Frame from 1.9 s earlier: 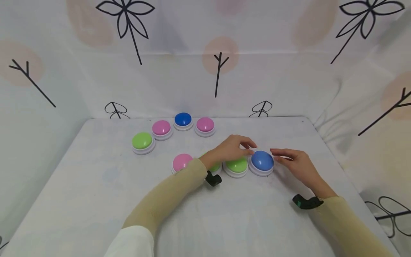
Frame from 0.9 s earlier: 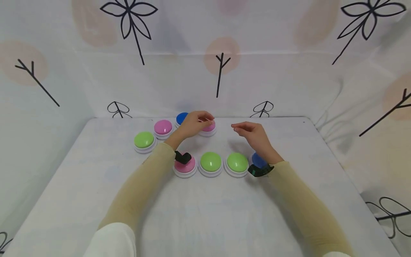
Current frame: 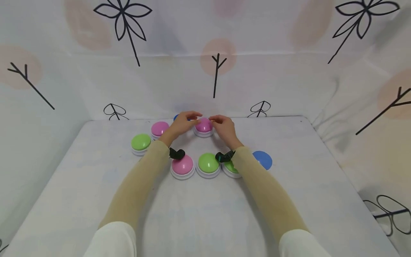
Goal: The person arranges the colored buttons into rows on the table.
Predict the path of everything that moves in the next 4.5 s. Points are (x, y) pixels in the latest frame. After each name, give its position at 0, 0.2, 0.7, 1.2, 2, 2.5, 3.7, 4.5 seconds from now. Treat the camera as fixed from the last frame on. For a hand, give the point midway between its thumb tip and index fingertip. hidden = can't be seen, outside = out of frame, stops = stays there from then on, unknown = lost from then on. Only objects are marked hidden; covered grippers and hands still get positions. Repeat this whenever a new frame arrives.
pink button with white base: (204, 127) (204, 127) (204, 128) (204, 128) (203, 127) (202, 124) (203, 130) (199, 143)
left hand: (207, 119) (208, 120) (210, 124) (209, 125) (208, 124) (206, 121) (204, 126) (198, 139)
right hand: (217, 120) (216, 122) (213, 126) (213, 127) (213, 125) (212, 122) (213, 129) (210, 143)

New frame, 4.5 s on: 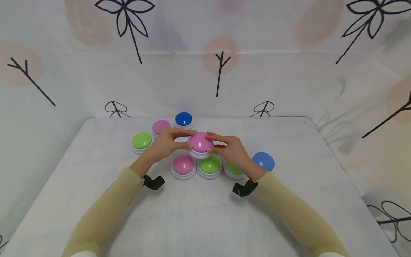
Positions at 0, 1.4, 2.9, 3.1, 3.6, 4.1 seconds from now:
pink button with white base: (201, 144) (188, 171) (181, 190) (181, 192) stops
left hand: (200, 140) (188, 168) (180, 185) (180, 187) stops
right hand: (212, 144) (200, 172) (192, 190) (192, 192) stops

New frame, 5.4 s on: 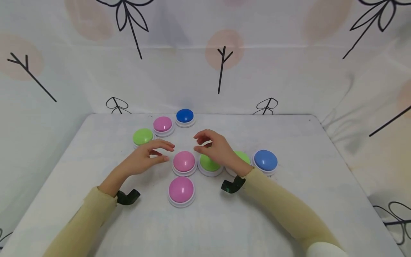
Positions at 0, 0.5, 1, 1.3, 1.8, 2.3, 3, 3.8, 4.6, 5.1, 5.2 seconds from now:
left hand: (176, 155) (180, 130) (182, 118) (184, 116) (183, 116) (186, 116) (185, 117) (184, 116) (183, 114) stops
right hand: (200, 143) (198, 126) (194, 117) (193, 114) (195, 115) (193, 117) (193, 117) unknown

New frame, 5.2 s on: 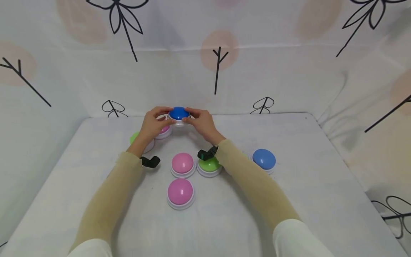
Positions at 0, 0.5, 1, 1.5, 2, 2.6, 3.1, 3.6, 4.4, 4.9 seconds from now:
dark blue button with white base: (179, 116) (182, 119) (187, 127) (192, 133) (198, 143) (206, 160) (209, 172) (210, 182) (210, 192) (211, 192)
left hand: (179, 113) (180, 117) (185, 126) (190, 131) (198, 140) (204, 156) (209, 169) (210, 177) (211, 190) (211, 190)
right hand: (189, 113) (193, 116) (198, 125) (204, 132) (211, 141) (218, 158) (224, 172) (223, 184) (222, 194) (222, 195)

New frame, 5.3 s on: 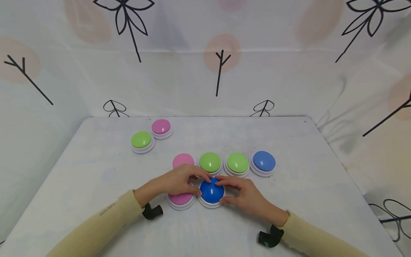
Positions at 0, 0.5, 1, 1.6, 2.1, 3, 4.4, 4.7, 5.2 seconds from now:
left hand: (212, 190) (211, 188) (200, 172) (180, 155) (165, 143) (158, 124) (163, 127) stops
right hand: (223, 195) (224, 193) (222, 178) (206, 157) (191, 137) (173, 123) (170, 128) stops

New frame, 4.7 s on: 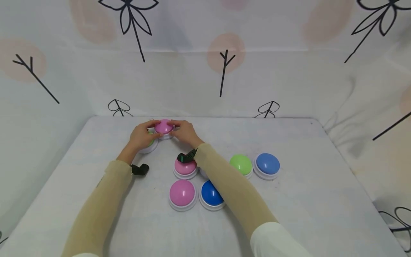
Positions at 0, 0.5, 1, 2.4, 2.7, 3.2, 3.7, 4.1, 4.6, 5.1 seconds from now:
pink button with white base: (164, 128) (165, 129) (166, 125) (186, 128) (192, 132) (203, 141) (213, 150) (220, 157) (229, 168) (240, 184)
left hand: (166, 127) (166, 128) (167, 124) (187, 126) (193, 130) (203, 139) (213, 147) (219, 155) (229, 166) (241, 180)
right hand: (173, 128) (173, 129) (174, 125) (195, 127) (201, 132) (214, 140) (224, 149) (231, 157) (240, 168) (252, 184)

